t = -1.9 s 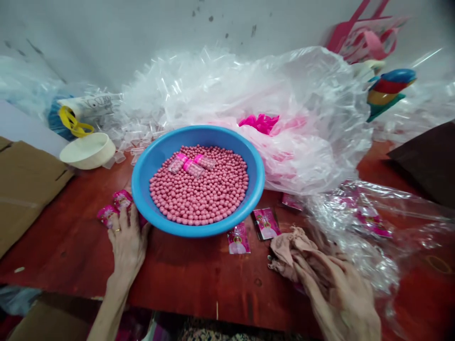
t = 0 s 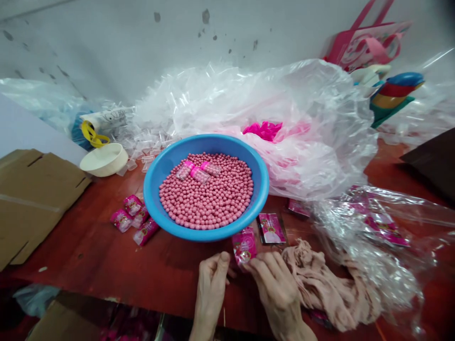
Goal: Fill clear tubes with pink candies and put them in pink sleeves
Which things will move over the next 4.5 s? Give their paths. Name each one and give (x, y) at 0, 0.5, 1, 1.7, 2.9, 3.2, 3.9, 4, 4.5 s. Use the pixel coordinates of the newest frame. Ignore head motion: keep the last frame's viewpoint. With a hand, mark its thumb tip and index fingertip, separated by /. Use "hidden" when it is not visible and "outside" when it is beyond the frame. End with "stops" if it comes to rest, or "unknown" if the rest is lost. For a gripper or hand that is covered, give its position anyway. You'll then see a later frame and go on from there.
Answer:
pink printed sleeve: (244, 247) (233, 273) (185, 259) (197, 186) (172, 197) (173, 198) (194, 196) (199, 196) (197, 206)
clear candy tube with pink cap: (199, 174) (199, 174) (199, 174) hidden (193, 207) (198, 215) (207, 219) (202, 221) (197, 225)
left hand: (229, 252)/(236, 267) (233, 277)/(229, 277) (181, 254)/(186, 254) (202, 187)/(199, 186) (165, 185)/(166, 190) (169, 188)/(172, 189) (198, 204)/(200, 204) (197, 206)/(201, 200) (204, 220)/(213, 206)
right hand: (250, 261)/(246, 266) (237, 282)/(234, 296) unknown

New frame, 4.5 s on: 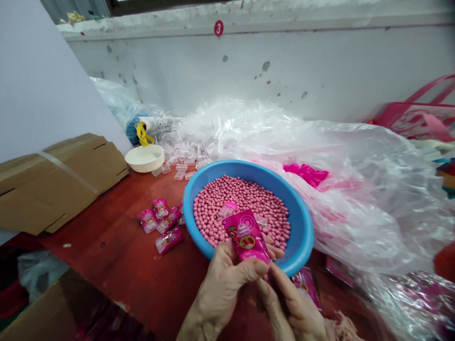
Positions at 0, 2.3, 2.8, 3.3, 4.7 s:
pink printed sleeve: (246, 237) (225, 251) (197, 246) (176, 241) (183, 240)
clear candy tube with pink cap: (256, 262) (243, 282) (204, 266) (179, 255) (181, 247)
pink printed sleeve: (275, 298) (275, 298) (275, 298) (275, 298) (276, 283)
left hand: (270, 261)/(275, 247) (232, 260)/(245, 266) unknown

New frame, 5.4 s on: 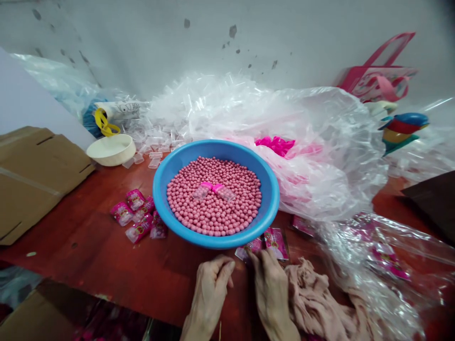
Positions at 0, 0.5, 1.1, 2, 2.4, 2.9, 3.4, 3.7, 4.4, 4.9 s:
beige cloth: (323, 301) (319, 289) (344, 310) stops
pink printed sleeve: (251, 248) (251, 250) (251, 250) (258, 246) (281, 275) (261, 289) (260, 289) (253, 284) (251, 277) (203, 276)
left hand: (231, 259)/(238, 265) (294, 297)/(297, 282) (270, 270)/(263, 260) (255, 277)/(252, 263) (251, 289)/(264, 258) (269, 285)/(269, 296) (266, 282)/(265, 289) (262, 276)/(259, 280) (266, 288)/(257, 277) (211, 275)/(204, 267)
right hand: (260, 257)/(253, 260) (310, 291)/(307, 280) (276, 271)/(269, 263) (260, 256)/(254, 262) (283, 272)/(282, 280) (272, 312)/(260, 303) unknown

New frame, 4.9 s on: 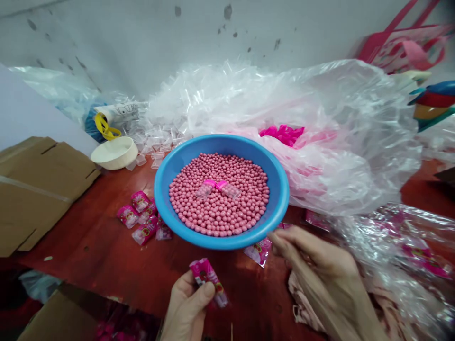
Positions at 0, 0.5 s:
pink printed sleeve: (208, 280) (162, 250)
left hand: (215, 280)/(210, 269) (169, 243)/(169, 244)
right hand: (272, 234)/(265, 239) (229, 188)/(231, 191)

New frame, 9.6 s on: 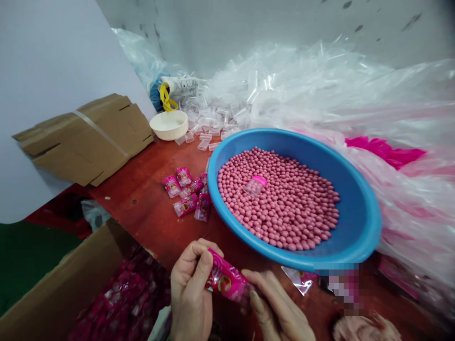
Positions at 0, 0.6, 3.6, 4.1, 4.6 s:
pink printed sleeve: (226, 278) (226, 264) (222, 253) (223, 256) (224, 259)
clear candy tube with pink cap: (243, 296) (247, 282) (235, 301) (227, 302) (219, 303)
left hand: (212, 248)/(215, 259) (237, 256)/(236, 262) (220, 274)/(242, 260) unknown
right hand: (253, 292)/(242, 273) (253, 287)/(245, 263) unknown

